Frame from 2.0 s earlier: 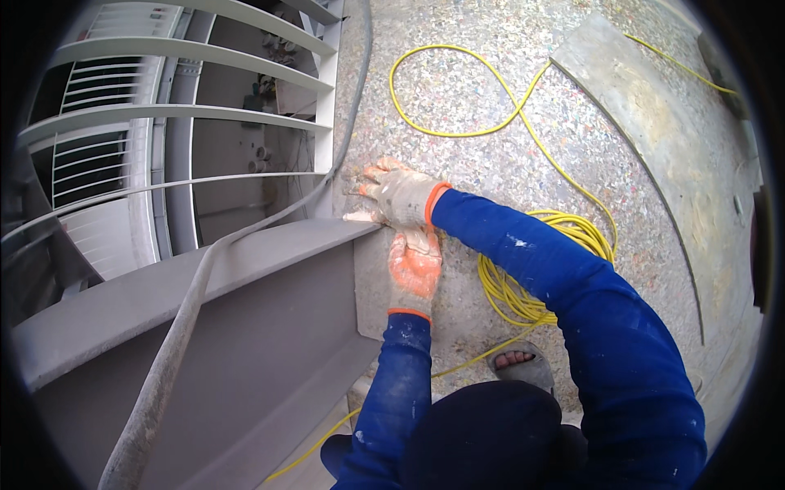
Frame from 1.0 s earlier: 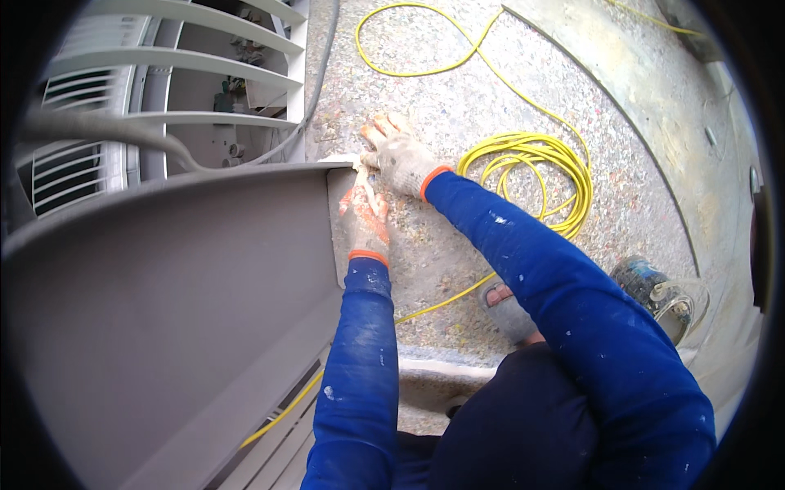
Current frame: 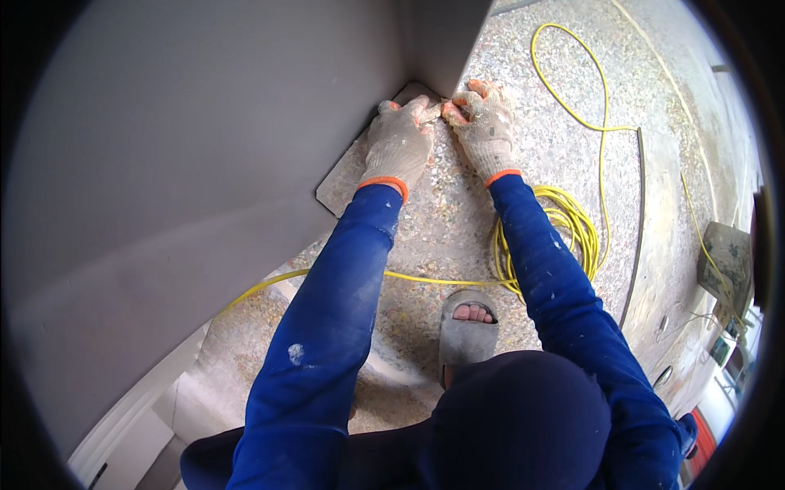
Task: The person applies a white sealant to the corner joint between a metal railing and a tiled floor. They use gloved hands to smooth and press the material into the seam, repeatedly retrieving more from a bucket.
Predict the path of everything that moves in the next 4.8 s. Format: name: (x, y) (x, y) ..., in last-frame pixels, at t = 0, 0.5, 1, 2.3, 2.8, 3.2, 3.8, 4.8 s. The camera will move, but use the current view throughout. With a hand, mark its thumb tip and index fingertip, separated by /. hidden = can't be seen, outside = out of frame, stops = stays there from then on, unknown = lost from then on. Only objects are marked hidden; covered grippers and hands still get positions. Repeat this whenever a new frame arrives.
beige sealant-soaked fabric strip: (432, 113) (442, 107) (441, 108) (402, 104) (405, 97) (408, 99) (414, 96) (406, 96)
left hand: (424, 129)/(419, 104) (430, 127)/(429, 103) (435, 112)/(426, 105) (396, 116)/(392, 100) (403, 118)/(403, 101) (402, 118)/(401, 99) (414, 124)/(407, 99) (384, 96)/(397, 96)
right hand: (454, 110)/(461, 98) (458, 111)/(464, 104) (464, 121)/(465, 109) (413, 120)/(418, 102) (424, 126)/(424, 102) (428, 124)/(426, 99) (440, 131)/(437, 107) (424, 131)/(417, 96)

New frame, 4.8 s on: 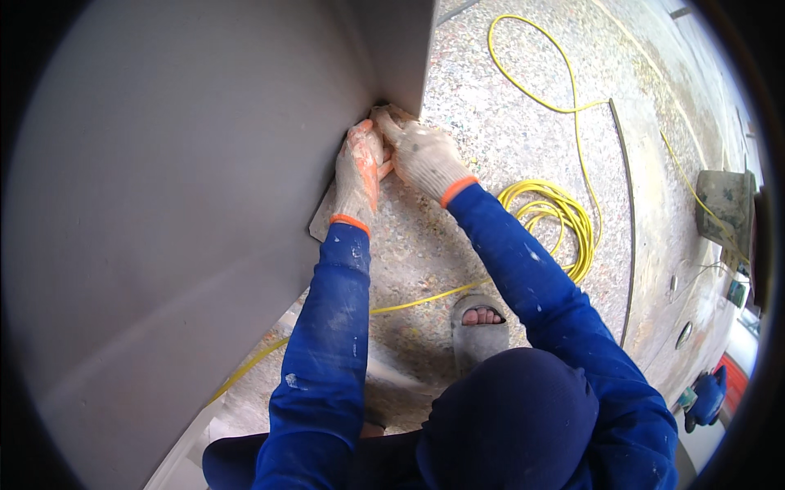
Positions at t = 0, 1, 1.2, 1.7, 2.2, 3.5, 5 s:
left hand: (355, 125)/(368, 121) (359, 135)/(366, 131) (361, 134)/(368, 129) (360, 135)/(368, 130) (359, 135)/(368, 129) (355, 136)/(364, 129) (372, 142)/(360, 142)
right hand: (400, 151)/(387, 118) (418, 150)/(400, 118) (440, 158)/(416, 121) (438, 148)/(402, 116) (452, 158)/(439, 141) (435, 151)/(404, 116) (392, 141)/(388, 120)

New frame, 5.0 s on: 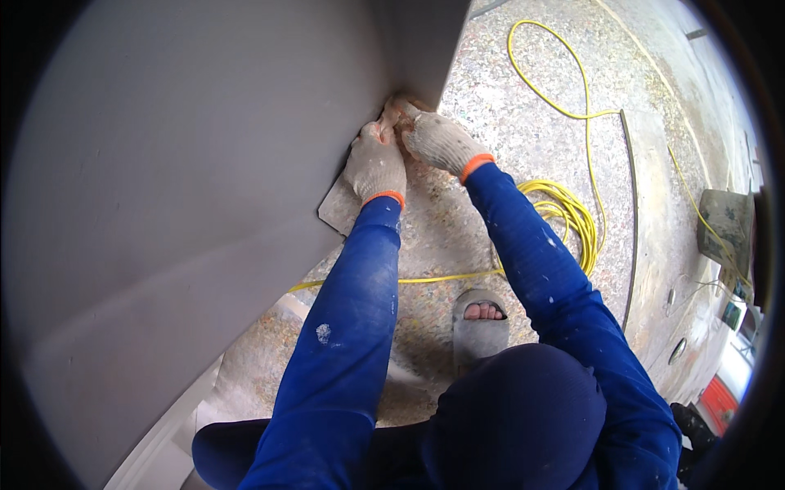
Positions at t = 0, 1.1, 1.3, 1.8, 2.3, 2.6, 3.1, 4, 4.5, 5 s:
beige sealant-soaked fabric strip: (390, 115) (375, 106) (369, 99) (369, 96) (369, 98) (369, 97) (372, 100) (388, 118) (390, 115) (380, 121)
left hand: (388, 131)/(375, 131) (354, 132)/(355, 122) (356, 133)/(348, 111) (350, 123)/(344, 110) (352, 128)/(352, 110) (351, 125)/(348, 111) (365, 136)/(357, 115) (378, 147)/(373, 135) (375, 146)/(370, 133) (369, 149)/(364, 136)
right hand: (407, 131)/(404, 111) (650, 378)/(640, 337) (607, 442)/(600, 431) (551, 376)/(553, 371) (550, 376)/(551, 372) (552, 377)/(550, 374) (562, 407)/(563, 399) (405, 128)/(403, 99) (398, 117)/(402, 105) (396, 138)/(394, 124)

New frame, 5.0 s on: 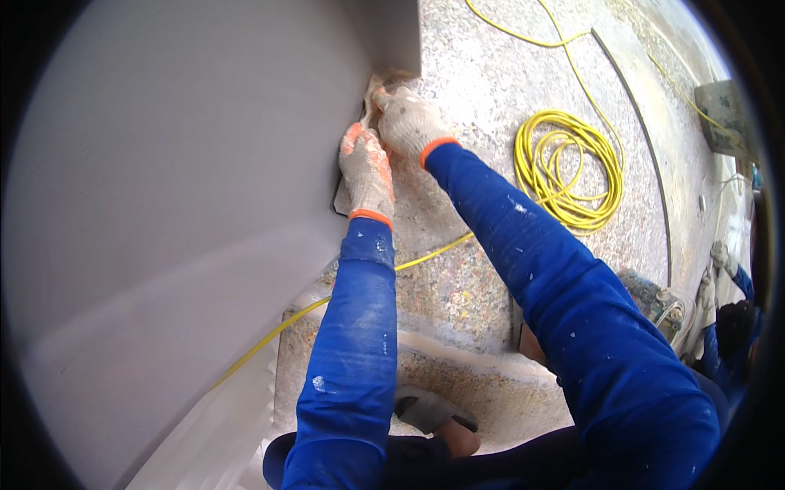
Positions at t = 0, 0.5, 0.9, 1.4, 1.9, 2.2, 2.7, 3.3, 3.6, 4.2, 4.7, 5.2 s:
beige sealant-soaked fabric strip: (370, 103) (369, 104) (367, 110) (364, 119) (364, 111) (360, 122) (363, 117) (370, 95) (361, 126) stops
left hand: (368, 131)/(359, 123) (365, 139)/(359, 128) (365, 144)/(356, 134) (368, 155)/(358, 143) (361, 157)/(360, 147) (360, 164)/(355, 153) (360, 168)/(354, 154) (356, 169)/(354, 160) (359, 167)/(350, 152) (389, 166)/(353, 133) (385, 171)/(349, 140) (393, 170)/(355, 145)
right hand: (391, 115)/(385, 102) (390, 114)/(379, 101) (384, 110)/(379, 90) (375, 113)/(375, 102) (375, 138)/(377, 124) (380, 129)/(379, 119) (375, 132)/(377, 121) (359, 124)/(366, 119) (370, 119)/(376, 109) (372, 149)/(368, 140) (366, 151)/(363, 140) (373, 127)/(378, 119)

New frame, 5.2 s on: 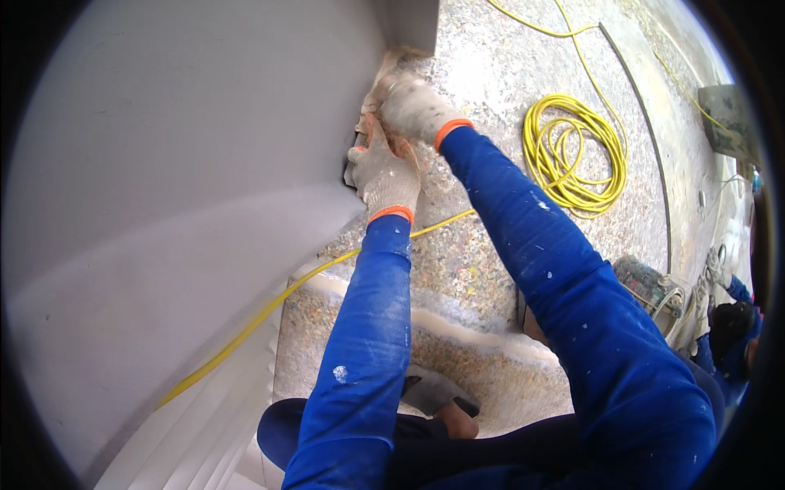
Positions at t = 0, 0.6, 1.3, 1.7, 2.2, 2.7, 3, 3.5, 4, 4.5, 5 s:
beige sealant-soaked fabric strip: (372, 98) (373, 100) (372, 108) (369, 107) (365, 116) (367, 112) (368, 109) (364, 111) (364, 113) (360, 131) (359, 137)
left hand: (403, 146)/(366, 120) (403, 149)/(368, 123) (395, 151)/(359, 144) (378, 141)/(366, 138) (353, 151)/(359, 146) (375, 143)/(366, 139) (398, 154)/(370, 135) (411, 173)/(372, 164) (402, 167)/(369, 164) (393, 171)/(382, 170) (379, 166)/(353, 168)
right hand: (384, 104)/(388, 96) (398, 99)/(400, 84) (402, 85)/(401, 73) (390, 121)/(382, 113) (379, 144)/(363, 134) (441, 107)/(426, 101) (387, 129)/(381, 116) (359, 151)/(367, 146) (372, 145)/(379, 132) (375, 138)/(376, 130) (389, 153)/(380, 134)

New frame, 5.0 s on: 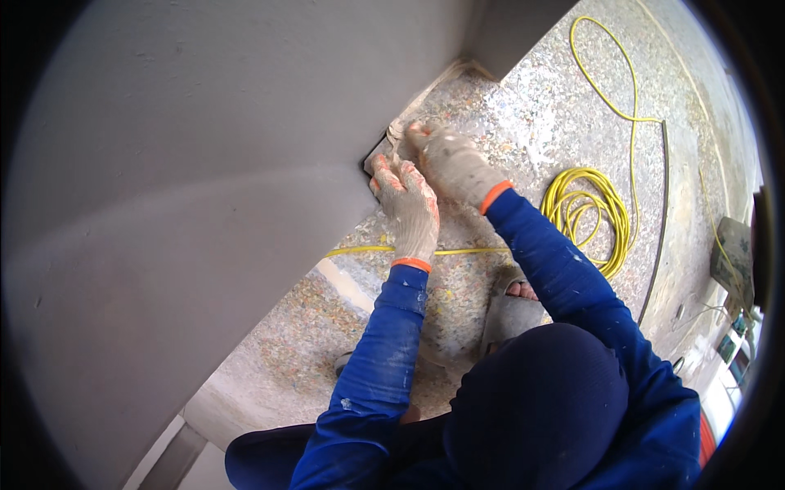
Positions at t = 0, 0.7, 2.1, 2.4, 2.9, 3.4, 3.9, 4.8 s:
beige sealant-soaked fabric strip: (395, 127) (391, 130) (386, 136) (386, 135) (385, 136) (384, 140) (378, 145) (376, 147)
left hand: (403, 164)/(377, 155) (395, 166)/(385, 154) (392, 180)/(381, 162) (382, 180)/(373, 164) (356, 168)/(364, 155) (381, 179)/(377, 161) (386, 188)/(388, 165) (385, 190)/(376, 174)
right hand: (417, 154)/(415, 132) (405, 156)/(405, 138) (414, 163)/(389, 144) (407, 153)/(387, 137) (398, 163)/(386, 146) (411, 159)/(390, 148) (400, 169)/(377, 156) (389, 170)/(387, 163)

